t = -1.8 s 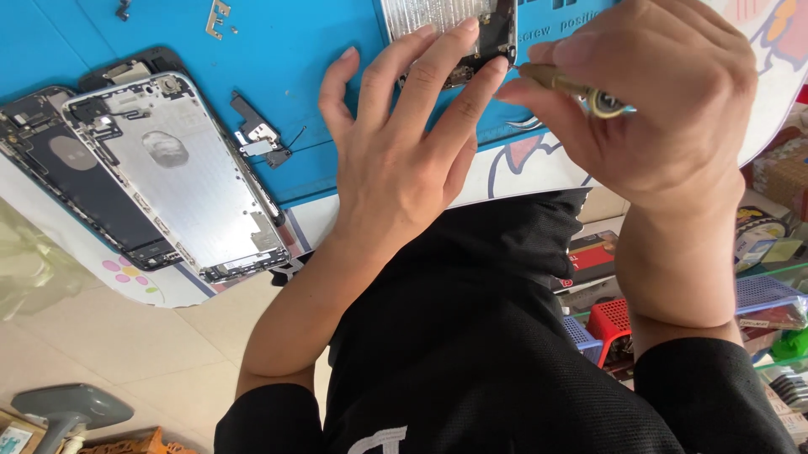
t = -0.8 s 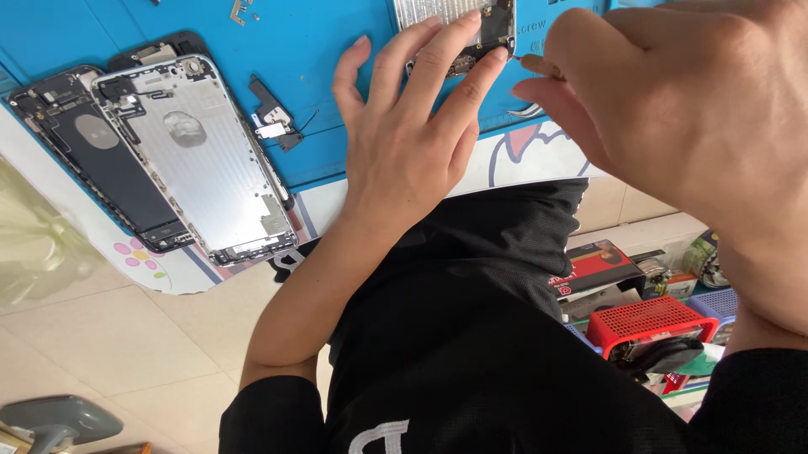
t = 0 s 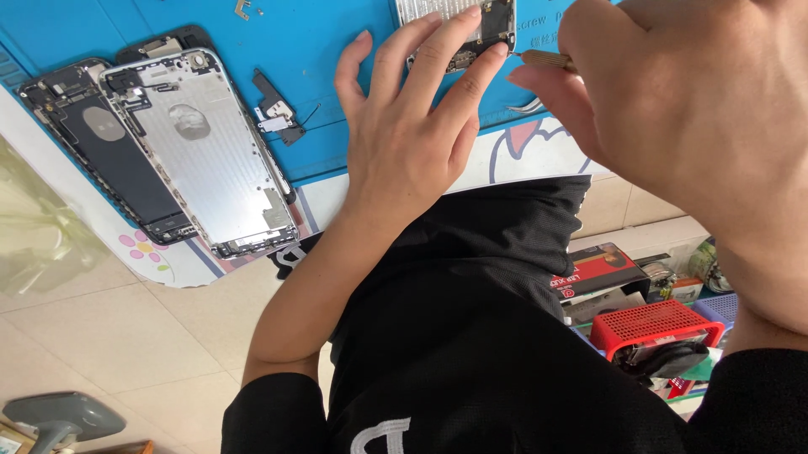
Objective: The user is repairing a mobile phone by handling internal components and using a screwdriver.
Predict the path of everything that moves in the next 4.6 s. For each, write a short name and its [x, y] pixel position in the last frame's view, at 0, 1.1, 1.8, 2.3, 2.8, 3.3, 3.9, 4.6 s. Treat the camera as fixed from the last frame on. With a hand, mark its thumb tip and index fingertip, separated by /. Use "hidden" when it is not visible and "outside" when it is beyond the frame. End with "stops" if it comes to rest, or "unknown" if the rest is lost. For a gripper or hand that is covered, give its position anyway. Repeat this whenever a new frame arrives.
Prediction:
gold precision screwdriver: [553, 61] hidden [609, 69] [612, 71] [650, 18] [639, 31] [627, 19] [603, 29]
silver phone housing with black flex cable: [454, 8] outside outside outside outside outside outside [496, 6]
left hand: [467, 100]/[498, 49] [469, 95]/[494, 42] [475, 96]/[491, 52] stops

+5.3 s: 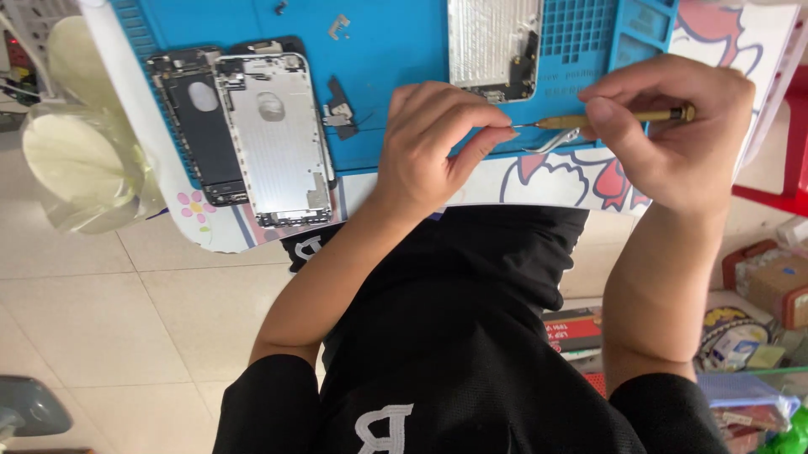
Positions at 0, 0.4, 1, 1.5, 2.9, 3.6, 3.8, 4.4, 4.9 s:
gold precision screwdriver: [603, 119] [520, 171] [507, 163] [500, 161] [492, 159] [492, 157] [492, 156] [492, 154] [490, 166]
right hand: [599, 96]/[603, 97] [531, 165]/[540, 156] [514, 158]/[520, 152] [506, 159]/[514, 151] [492, 153]/[503, 147] stops

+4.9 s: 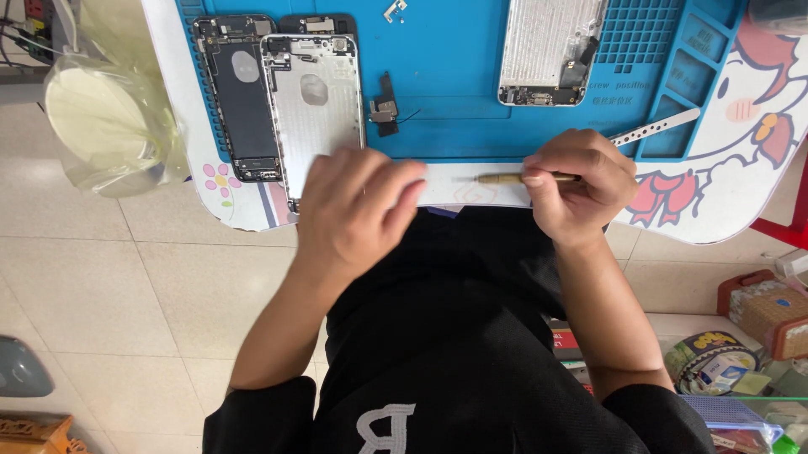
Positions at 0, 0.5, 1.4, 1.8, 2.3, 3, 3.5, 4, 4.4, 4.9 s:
gold precision screwdriver: [530, 178] [525, 232] [562, 171] [522, 68] [484, 69] [540, 85] [536, 125] stops
left hand: [425, 183]/[416, 171] [503, 242]/[498, 224] [485, 217]/[479, 190] [492, 196]/[496, 180] [495, 193]/[502, 175] [499, 200]/[496, 185] [458, 105]/[437, 81] [463, 100]/[449, 88] [457, 100]/[445, 84] [455, 97]/[449, 85]
right hand: [531, 161]/[545, 161] [553, 222]/[572, 203] [534, 169]/[514, 178] [528, 65]/[502, 55] [481, 69]/[464, 32] [546, 79]/[523, 66] [547, 121]/[521, 104] [540, 117]/[516, 102] stops

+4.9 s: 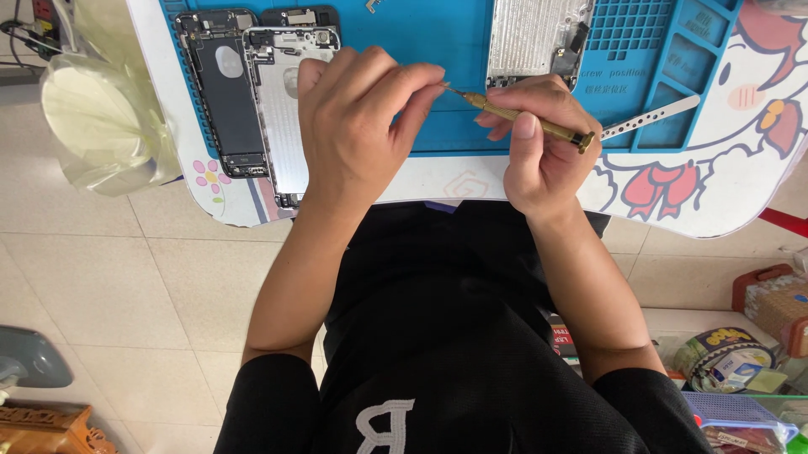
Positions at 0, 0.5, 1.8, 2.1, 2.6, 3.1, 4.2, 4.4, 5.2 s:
gold precision screwdriver: [523, 117] [526, 122] [651, 168] [648, 171] [646, 171] [642, 180] [643, 173] [642, 177] [634, 167]
left hand: [442, 89]/[435, 76] [440, 52]/[435, 41] [548, 164]/[528, 151] [552, 164]/[532, 150] [557, 166]/[536, 150] [554, 164]/[537, 150] [544, 154]/[530, 154] stops
right hand: [526, 108]/[502, 94] [533, 115]/[508, 96] [654, 167]/[635, 155] [654, 170]/[629, 159] [643, 176]/[621, 158] [636, 181]/[622, 163] [638, 171]/[618, 158] [636, 174]/[617, 159] [630, 164]/[610, 158]

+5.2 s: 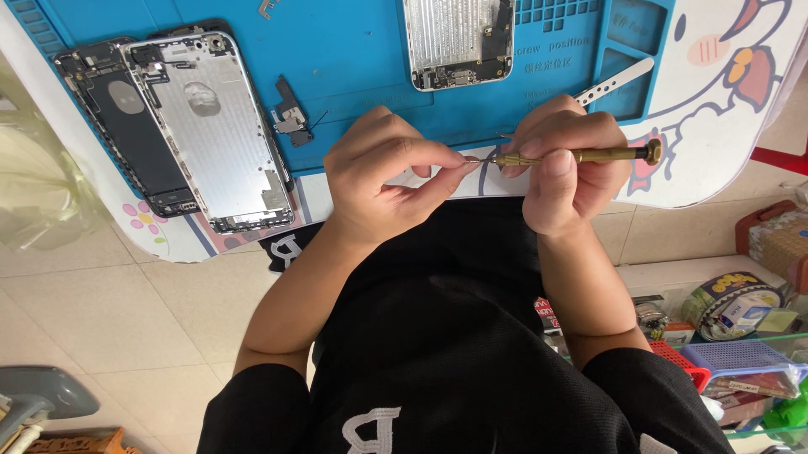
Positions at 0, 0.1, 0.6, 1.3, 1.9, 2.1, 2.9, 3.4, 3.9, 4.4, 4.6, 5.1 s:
gold precision screwdriver: [568, 156] [570, 155] [595, 133] [577, 95] [567, 92] [565, 94] [546, 75] [524, 64] [502, 83] [500, 87] stops
silver phone housing with black flex cable: [458, 25] [458, 25] [458, 25] [461, 2] [465, 1] [462, 8] [456, 30] stops
left hand: [468, 155]/[452, 161] [472, 158]/[453, 159] [475, 171]/[460, 148] [458, 123]/[461, 69] [454, 116]/[462, 65] [455, 114]/[462, 61] [450, 118]/[456, 67] [452, 127]/[460, 78] [460, 125]/[467, 73] stops
right hand: [559, 156]/[545, 147] [559, 156]/[545, 145] [607, 122]/[576, 125] [525, 77]/[535, 70] [518, 72]/[526, 71] [520, 75]/[525, 74] [516, 85]/[515, 74] [497, 86]/[541, 47] [498, 95]/[551, 83] [489, 103]/[566, 67] [493, 111]/[564, 68] [495, 115]/[552, 69]

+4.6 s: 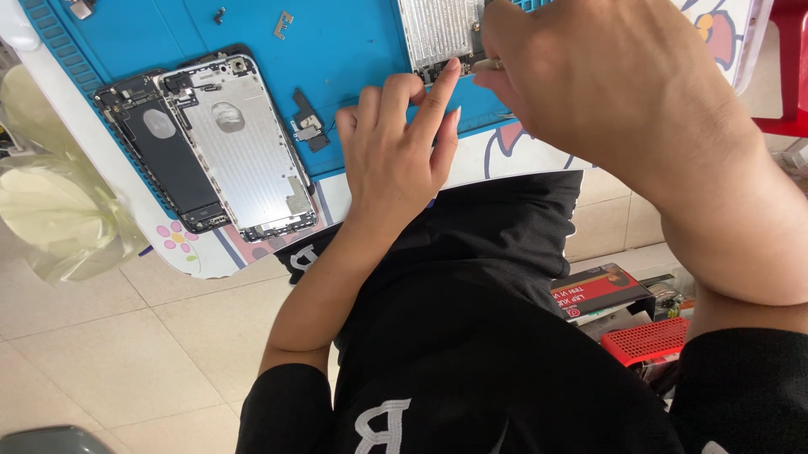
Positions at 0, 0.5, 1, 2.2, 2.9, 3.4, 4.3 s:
gold precision screwdriver: [486, 64] [489, 66] hidden [486, 28] [504, 52] [522, 77] [538, 69]
silver phone housing with black flex cable: [442, 23] [443, 23] [440, 22] outside stops
left hand: [454, 113]/[453, 63] [454, 112]/[452, 60] [453, 113]/[451, 69] [467, 135]/[463, 125] [449, 129]/[430, 126] [449, 120]/[426, 101] [450, 122]/[430, 108]
right hand: [484, 86]/[539, 37] [486, 90]/[529, 40] [454, 74]/[515, 46] [479, 31]/[489, 23] [512, 38]/[513, 43] [547, 59]/[530, 54] [570, 55]/[541, 51]

